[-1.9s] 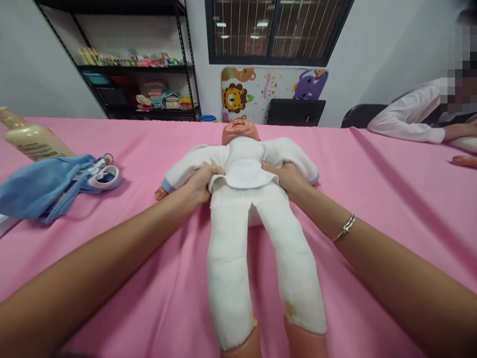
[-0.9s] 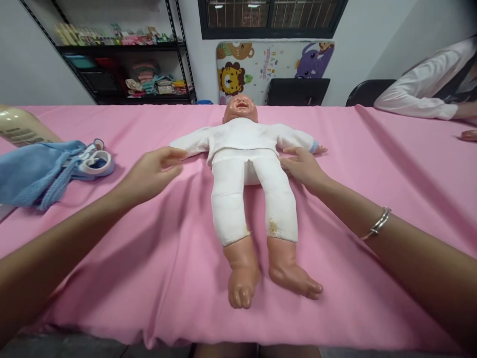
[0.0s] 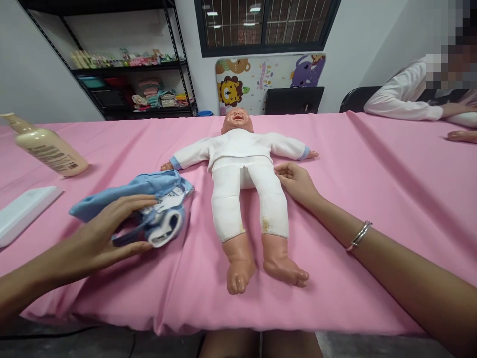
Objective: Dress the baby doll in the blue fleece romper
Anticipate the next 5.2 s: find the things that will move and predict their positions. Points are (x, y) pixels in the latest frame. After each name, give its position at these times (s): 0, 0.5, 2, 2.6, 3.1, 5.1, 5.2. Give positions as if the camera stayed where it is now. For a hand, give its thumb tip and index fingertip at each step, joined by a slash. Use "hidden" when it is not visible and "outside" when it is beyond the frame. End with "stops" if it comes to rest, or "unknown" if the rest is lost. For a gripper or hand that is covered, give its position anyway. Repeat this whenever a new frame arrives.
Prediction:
blue fleece romper: (142, 202) hidden (194, 329) (247, 251) (244, 234) (247, 211) (246, 196)

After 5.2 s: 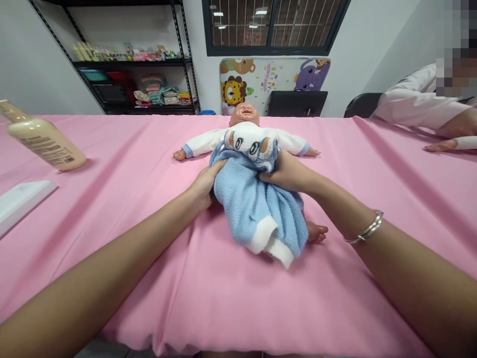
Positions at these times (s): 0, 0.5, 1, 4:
baby doll in white top with blue cuffs: (247, 135) (255, 135) (261, 145) (253, 127)
blue fleece romper: (255, 199) (253, 201) (250, 203) (272, 219)
left hand: (234, 159)/(236, 163) (231, 143)/(232, 149) (239, 156)/(241, 159) (287, 163)/(294, 164)
right hand: (259, 178)/(246, 156) (252, 185)/(246, 164) (245, 182)/(239, 160) unknown

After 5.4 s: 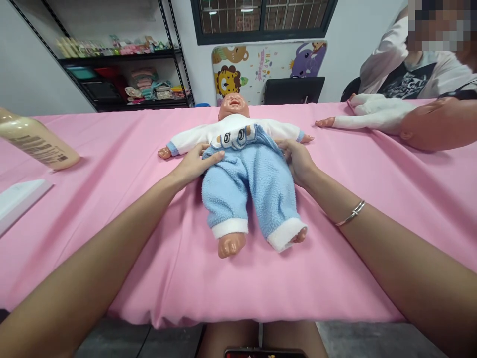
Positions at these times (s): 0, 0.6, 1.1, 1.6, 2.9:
baby doll in white top with blue cuffs: (244, 154) (238, 156) (240, 148) (239, 144) (239, 157)
blue fleece romper: (250, 177) (237, 180) (239, 171) (238, 172) (241, 185)
left hand: (227, 151)/(220, 148) (218, 147)/(216, 148) unknown

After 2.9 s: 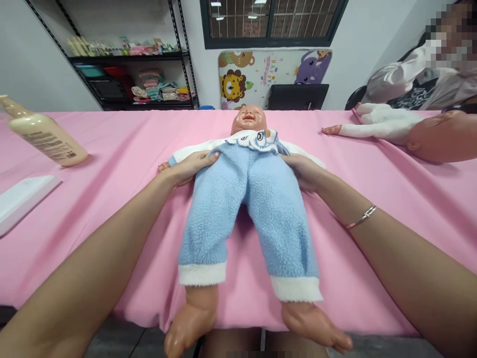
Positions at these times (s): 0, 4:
left hand: (221, 153)/(225, 160) (217, 167)/(219, 167)
right hand: (272, 155)/(266, 154) (281, 152)/(281, 148)

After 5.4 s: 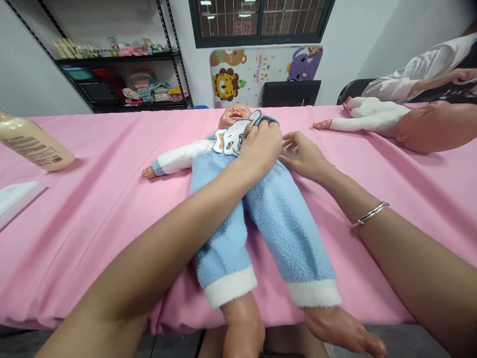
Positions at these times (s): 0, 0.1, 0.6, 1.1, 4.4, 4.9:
baby doll in white top with blue cuffs: (231, 162) (231, 163) (230, 161) hidden (241, 165) (244, 161)
blue fleece romper: (259, 198) (260, 198) (260, 197) (261, 199) (248, 192) (250, 188)
right hand: (277, 157)/(284, 144) (282, 166)/(290, 150) (313, 145)/(318, 126) unknown

